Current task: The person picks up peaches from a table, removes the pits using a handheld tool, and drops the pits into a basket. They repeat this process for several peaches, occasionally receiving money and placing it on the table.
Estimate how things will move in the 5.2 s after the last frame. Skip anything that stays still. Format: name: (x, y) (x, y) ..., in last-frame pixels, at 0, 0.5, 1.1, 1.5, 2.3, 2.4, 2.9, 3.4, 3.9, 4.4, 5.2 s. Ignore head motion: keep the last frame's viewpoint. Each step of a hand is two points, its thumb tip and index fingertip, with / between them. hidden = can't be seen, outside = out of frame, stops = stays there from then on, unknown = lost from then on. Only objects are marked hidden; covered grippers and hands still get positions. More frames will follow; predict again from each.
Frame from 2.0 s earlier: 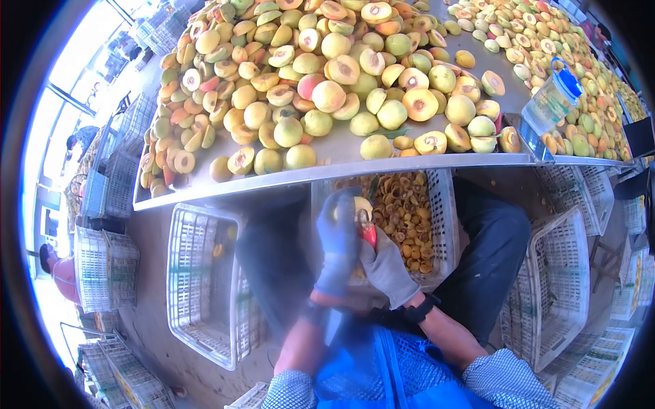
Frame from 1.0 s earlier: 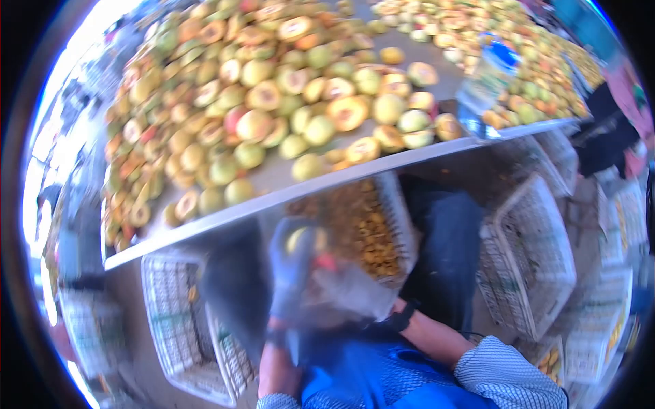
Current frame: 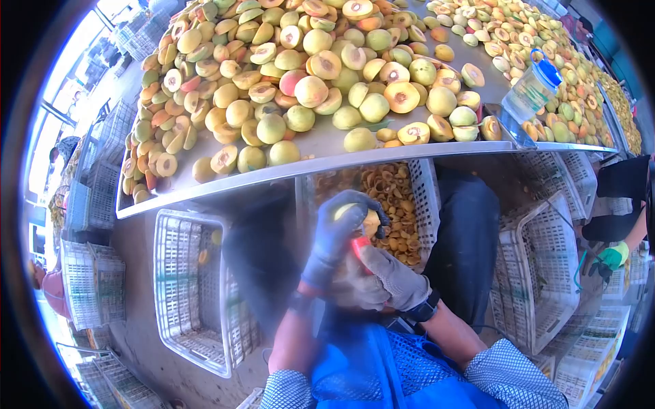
red-handled pitting tool: (360, 245) (364, 248) (364, 246) (368, 259) (364, 234) (368, 231) (356, 214) (358, 221) (358, 221) (356, 225) (353, 237)
yellow peach half: (358, 218) (363, 220) (370, 222) (337, 216) (260, 260) (250, 265) (205, 291) stops
yellow-green peach half: (271, 128) (271, 128) (271, 128) (271, 128) (273, 123) (268, 120) (341, 196) (348, 201) (345, 204) (345, 207) (345, 224)
left hand: (363, 211)/(374, 208) (366, 210)/(379, 211) (359, 201)/(376, 205) (323, 199)/(328, 195) (288, 132)/(268, 112) (284, 127)/(263, 111) (317, 182)/(340, 177) (337, 174)/(352, 193) (338, 192)/(350, 190) (336, 201)/(333, 194) (351, 206)/(352, 211)
right hand: (375, 249)/(362, 267) (372, 254)/(372, 279) (367, 251)/(363, 278) (372, 254)/(368, 280) (359, 241)/(360, 257) (363, 238)/(363, 253) (347, 227)/(354, 217) (350, 232)/(361, 222) (350, 230)/(353, 221) (351, 233)/(355, 226) (344, 247)/(337, 247)

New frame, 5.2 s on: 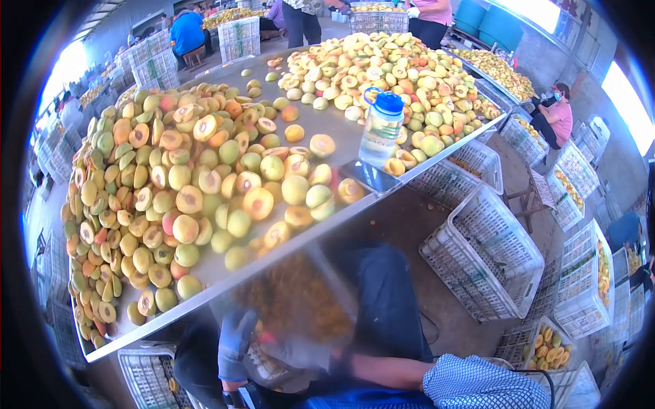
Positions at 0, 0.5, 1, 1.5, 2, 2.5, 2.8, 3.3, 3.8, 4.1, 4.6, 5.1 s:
yellow-green peach half: (256, 329) (248, 324) (258, 324) (243, 319) (252, 313) (246, 322) (255, 322) (260, 323) (261, 323) (264, 328) (260, 323) (256, 319)
left hand: (253, 314)/(257, 317) (256, 322)/(257, 320) (247, 315)/(251, 313) (240, 312)/(244, 308) (257, 311)/(258, 313) (244, 321)/(247, 313) (259, 327)/(263, 324) (243, 325)/(251, 312) (253, 319)/(257, 317) (253, 316)/(260, 320) (249, 326)/(265, 334) (214, 314)/(242, 309)
right hand: (261, 349)/(260, 349) (263, 348)/(260, 354) (261, 352)/(268, 351) (254, 341)/(267, 351) (272, 344)/(285, 349) (265, 346)/(274, 353) (269, 350)/(281, 357) (268, 345)/(262, 352) (261, 350)/(257, 355) (263, 347)/(258, 361) (261, 354)/(261, 369) (282, 336)/(279, 334)

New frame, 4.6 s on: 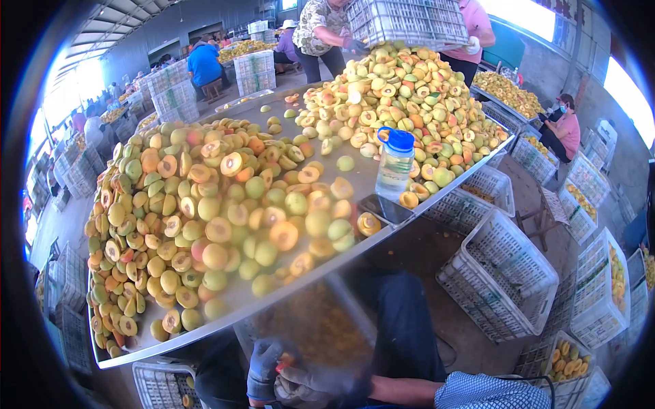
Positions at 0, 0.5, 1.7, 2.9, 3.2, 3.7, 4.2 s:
red-handled pitting tool: (286, 360) (295, 362) (313, 345) (310, 360) (315, 356) (297, 365) (299, 364)
yellow-green peach half: (283, 346) (280, 341) outside outside (216, 400) (203, 397) (188, 404)
pitted yellow peach half: (181, 403) (181, 403) (181, 403) (181, 403) (196, 408) (205, 408) (213, 408)
left hand: (275, 345)/(289, 354) (240, 335)/(267, 331) outside outside (216, 407)/(210, 407) (207, 401)/(203, 397) (160, 391)/(156, 387)
right hand: (285, 370)/(284, 384) (304, 356)/(302, 354) (313, 350)/(323, 358) (309, 367)/(318, 370) (316, 366)/(326, 365) (298, 372)/(305, 376) (299, 371)/(308, 375)

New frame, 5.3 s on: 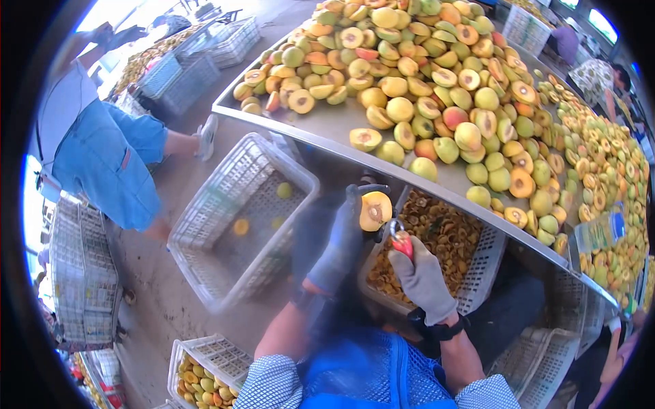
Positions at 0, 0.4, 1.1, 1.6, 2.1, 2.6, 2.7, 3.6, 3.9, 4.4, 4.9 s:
red-handled pitting tool: (402, 243) (406, 238) (409, 241) (408, 253) (408, 260) (411, 263) (412, 265) (423, 263) (430, 271) (442, 262) (431, 263)
round yellow peach half: (375, 211) (399, 217) (406, 220) (410, 233) (411, 241) (413, 241) (414, 246) (421, 246) (431, 247) (321, 203) hidden
left hand: (357, 187)/(385, 193) (388, 201)/(404, 209) (400, 205)/(410, 211) (418, 212)/(421, 224) (430, 229)/(426, 238) (432, 238)/(431, 240) (435, 239)/(432, 242) (427, 218)/(437, 238) (436, 213)/(449, 238) (334, 182)/(338, 185) (378, 143)/(366, 129)
right hand: (394, 251)/(399, 248) (400, 249)/(409, 244) (399, 251)/(400, 250) (398, 261)/(395, 268) (403, 267)/(393, 280) (409, 268)/(393, 274) (412, 269)/(395, 281) (424, 265)/(413, 289) (434, 278)/(421, 295) (442, 263)/(430, 279) (429, 268)/(419, 284)

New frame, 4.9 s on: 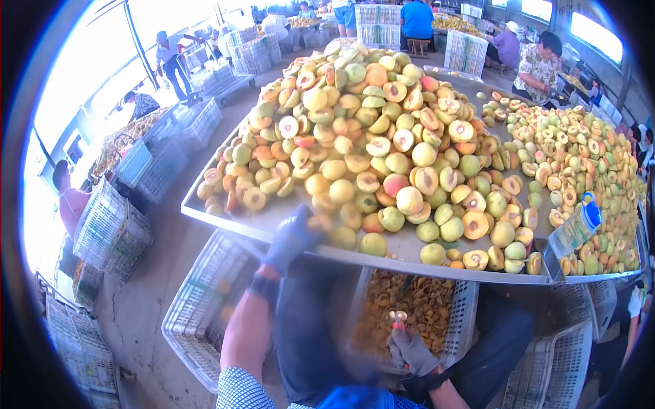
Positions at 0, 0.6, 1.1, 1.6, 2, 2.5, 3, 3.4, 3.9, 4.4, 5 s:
red-handled pitting tool: (398, 325) (421, 311) (413, 316) (413, 314) (402, 319) (398, 318) (396, 321) (395, 322) (394, 321) (395, 328) (392, 337)
orange-yellow peach half: (319, 224) (383, 294) (391, 309) (392, 309) (393, 307) (393, 304) (393, 307) (389, 307) (390, 307) (390, 314) (392, 321)
left hand: (324, 230)/(312, 219) (386, 300)/(380, 284) (385, 303)/(388, 298) (383, 296)/(395, 295) (384, 298)/(394, 295) (384, 297)/(389, 295) (388, 299)/(386, 296) (382, 303)/(388, 305) (381, 299)/(389, 301) (390, 302)/(393, 305) (402, 312)/(403, 316)
right hand: (396, 330)/(391, 345) (412, 322)/(402, 329) (415, 323)/(402, 335) (414, 316)/(405, 330) (396, 324)/(398, 324) (395, 324)/(394, 322) (394, 324)/(390, 323) (388, 330)/(393, 333) (389, 328)/(391, 324) (388, 334)/(388, 337) (392, 339)/(386, 355)

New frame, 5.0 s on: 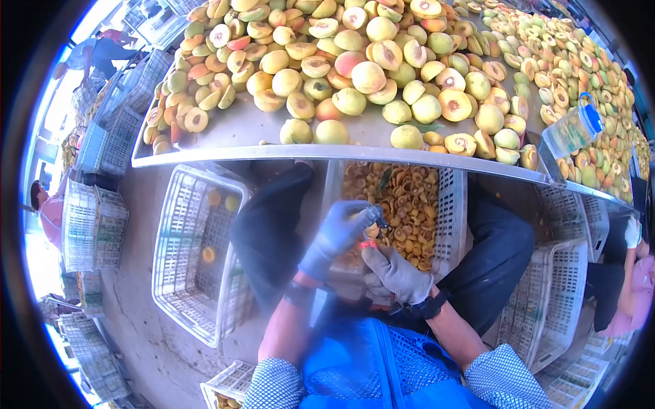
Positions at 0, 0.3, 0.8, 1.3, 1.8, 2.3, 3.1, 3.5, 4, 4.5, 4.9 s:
red-handled pitting tool: (368, 245) (370, 241) (367, 243) (384, 250) (397, 221) (386, 226) (381, 234) (309, 224) (197, 264) (443, 137) (531, 144)
orange-yellow peach half: (368, 225) (367, 222) (373, 224) (364, 213) (335, 205) (287, 211) (220, 219) stops
blue banknotes: hidden hidden hidden hidden hidden hidden (193, 283) (193, 283) (234, 271) (386, 148) (483, 145)
left hand: (377, 213)/(380, 218) (377, 209)/(380, 212) (359, 194)/(380, 211) (323, 196)/(365, 198) (322, 188)/(331, 182) (217, 175)/(205, 164) (302, 132)/(280, 117) (249, 155)/(238, 150) (213, 229)/(216, 223) (301, 191)/(311, 186) (319, 199)/(326, 198)
right hand: (368, 249)/(366, 270) (367, 243)/(364, 263) (369, 246)/(368, 271) (378, 246)/(377, 267) (392, 230)/(388, 249) (383, 231)/(383, 248) (378, 239)/(379, 256) (288, 247)/(298, 245) (188, 300)/(186, 282) (416, 157)/(422, 146) (512, 150)/(520, 151)

